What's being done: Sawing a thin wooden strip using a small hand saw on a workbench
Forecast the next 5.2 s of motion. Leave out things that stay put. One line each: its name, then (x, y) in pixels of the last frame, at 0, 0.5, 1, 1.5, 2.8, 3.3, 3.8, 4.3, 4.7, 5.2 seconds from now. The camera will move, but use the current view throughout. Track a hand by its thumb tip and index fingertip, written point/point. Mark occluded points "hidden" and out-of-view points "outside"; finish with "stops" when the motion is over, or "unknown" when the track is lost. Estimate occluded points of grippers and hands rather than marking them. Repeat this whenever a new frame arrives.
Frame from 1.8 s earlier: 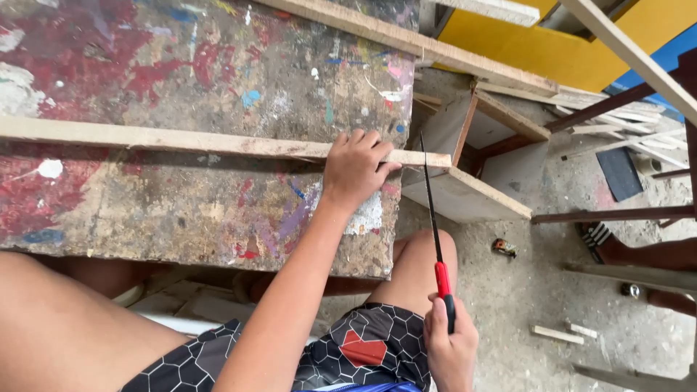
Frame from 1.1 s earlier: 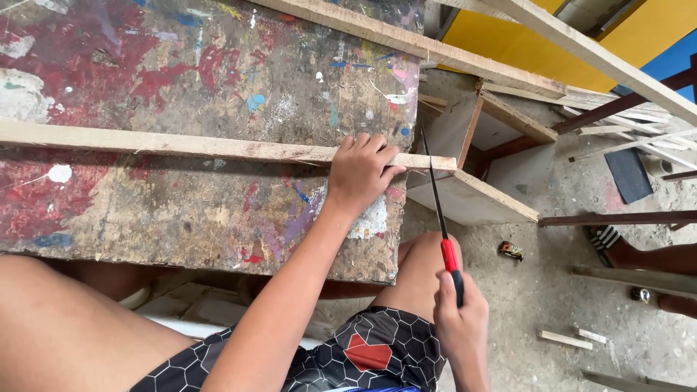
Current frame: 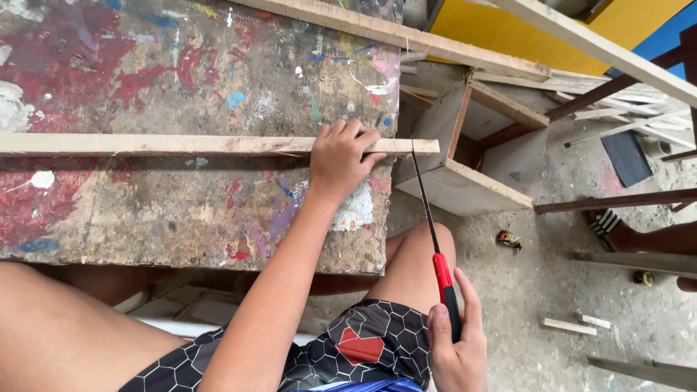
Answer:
small hand saw with red and black handle: (439, 258) (423, 206) (418, 178) (438, 274) (433, 250) (438, 227) (441, 240) (424, 187) (446, 260) (422, 187)
left hand: (384, 154)/(379, 134) (388, 154)/(379, 138) (383, 157)/(377, 143) (388, 152)/(381, 134) (386, 150)/(379, 133) (376, 128)/(366, 136) (376, 125)/(367, 128) (377, 127)/(368, 133) (379, 127)/(370, 132) (383, 133)/(369, 144)
right hand: (440, 306)/(458, 272) (421, 241)/(430, 214) (415, 206)/(425, 180) (437, 315)/(447, 285) (433, 290)/(443, 258) (440, 265)/(446, 232) (443, 281)/(452, 248) (424, 218)/(433, 192) (448, 302)/(458, 271) (425, 211)/(431, 186)

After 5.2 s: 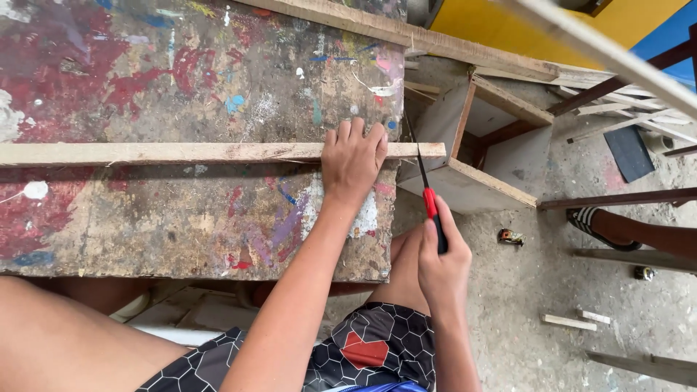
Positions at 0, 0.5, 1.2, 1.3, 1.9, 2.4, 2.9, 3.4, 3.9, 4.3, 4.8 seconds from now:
small hand saw with red and black handle: (428, 194) (435, 229) (427, 198) (423, 180) (448, 280) (433, 211) (435, 216) (458, 281) (429, 186) (436, 210) (459, 301)
left hand: (387, 137)/(372, 147) (382, 133)/(372, 137) (384, 134)/(374, 138) (382, 134)/(373, 138) (382, 133)/(370, 131) (384, 135)/(371, 136) (387, 136)/(366, 141) stops
right hand: (431, 219)/(437, 193) (437, 266)/(443, 233) (427, 228)/(433, 201) (424, 207)/(429, 181) (451, 326)/(464, 292) (433, 244)/(440, 215) (434, 252)/(442, 220) (463, 326)/(471, 291) (431, 211)/(436, 186) (438, 239)/(444, 211) (460, 344)/(465, 310)

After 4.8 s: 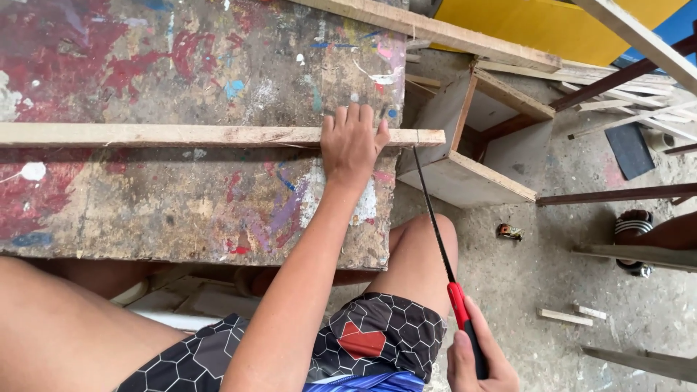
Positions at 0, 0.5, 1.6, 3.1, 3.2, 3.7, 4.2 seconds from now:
small hand saw with red and black handle: (454, 287) hidden (436, 249) (419, 174) (421, 200) (429, 241) (414, 168)
left hand: (385, 119)/(364, 125) (385, 118)/(366, 123) (376, 103)/(370, 115) (368, 107)/(366, 120) stops

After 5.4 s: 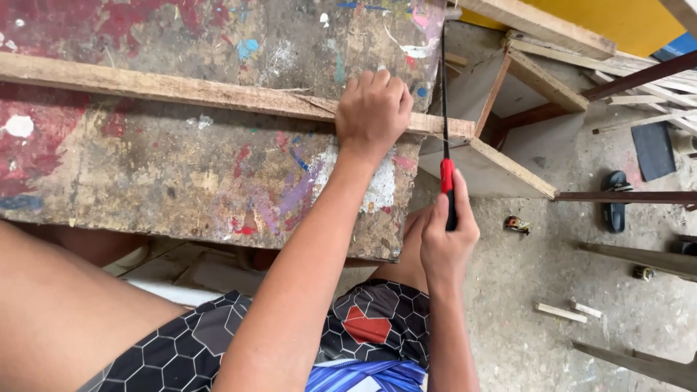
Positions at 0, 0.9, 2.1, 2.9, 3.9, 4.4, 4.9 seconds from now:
small hand saw with red and black handle: (446, 164) (440, 175) (501, 157) (444, 219) (442, 213) (436, 231) (439, 180)
long thin wooden strip: (237, 97) (228, 76) (234, 65) (231, 71) (241, 71) (242, 75) (250, 76)
left hand: (397, 84)/(394, 98) (395, 92)/(393, 98) (397, 88)/(399, 93) (420, 139)/(414, 121) (413, 139)/(403, 117) (411, 144)/(412, 113) (413, 142)/(410, 113)
right hand: (441, 200)/(454, 174) (438, 213)/(446, 188) (476, 197)/(497, 174) (434, 260)/(449, 233) (427, 255)/(449, 223) (425, 272)/(447, 239) (429, 213)/(448, 187)

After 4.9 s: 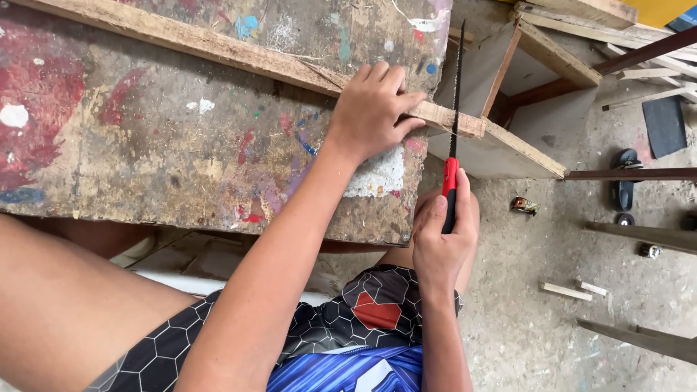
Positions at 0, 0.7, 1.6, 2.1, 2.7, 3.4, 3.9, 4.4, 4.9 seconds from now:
small hand saw with red and black handle: (452, 163) (448, 213) (456, 179) (488, 160) (521, 116) (516, 122) (478, 163) (464, 178) (480, 168)
long thin wooden strip: (251, 58) (246, 58) (241, 57) (261, 59) (277, 60) (275, 60) (259, 59) (275, 69) (288, 67)
left hand: (423, 124)/(420, 93) (423, 119)/(426, 92) (423, 124)/(427, 94) (436, 109)/(423, 93) (435, 124)/(418, 103) (429, 127)/(418, 99) (435, 125)/(423, 100) (425, 126)/(418, 99) (427, 124)/(415, 103)
right hand: (441, 198)/(461, 170) (437, 255)/(458, 222) (446, 216)/(465, 187) (499, 195)/(503, 161) (614, 110)/(566, 96) (601, 132)/(559, 105) (486, 242)/(486, 175) (457, 215)/(441, 220) (489, 209)/(467, 209)

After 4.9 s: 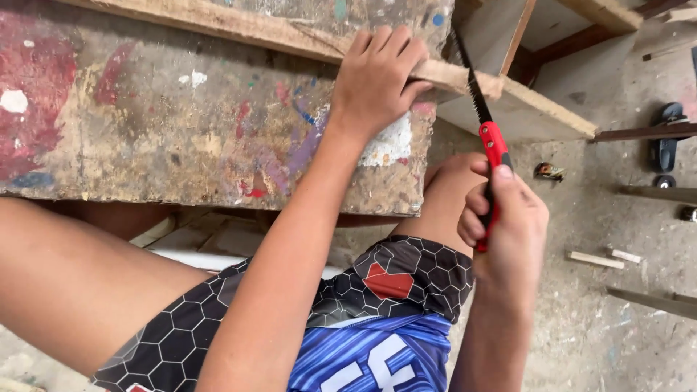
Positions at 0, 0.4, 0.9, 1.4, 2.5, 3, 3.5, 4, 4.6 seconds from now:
small hand saw with red and black handle: (489, 130) (502, 133) (472, 165) (481, 165) (460, 165) (463, 165) (471, 178) (479, 188) (471, 92)
long thin wooden strip: (278, 34) (262, 29) (280, 37) (284, 40) (273, 36) (275, 42) (276, 45) (275, 46) (270, 50)
left hand: (432, 87)/(417, 64) (433, 86)/(419, 59) (429, 87)/(430, 49) (431, 87)/(429, 51) (429, 86)/(423, 59) stops
right hand: (499, 174)/(475, 176) (495, 185)/(473, 183) (471, 206)/(448, 207) (477, 208)/(453, 209) (455, 203)/(434, 205) (460, 205)/(438, 207) (474, 214)/(449, 219) (482, 226)/(458, 228) (471, 123)/(450, 138)

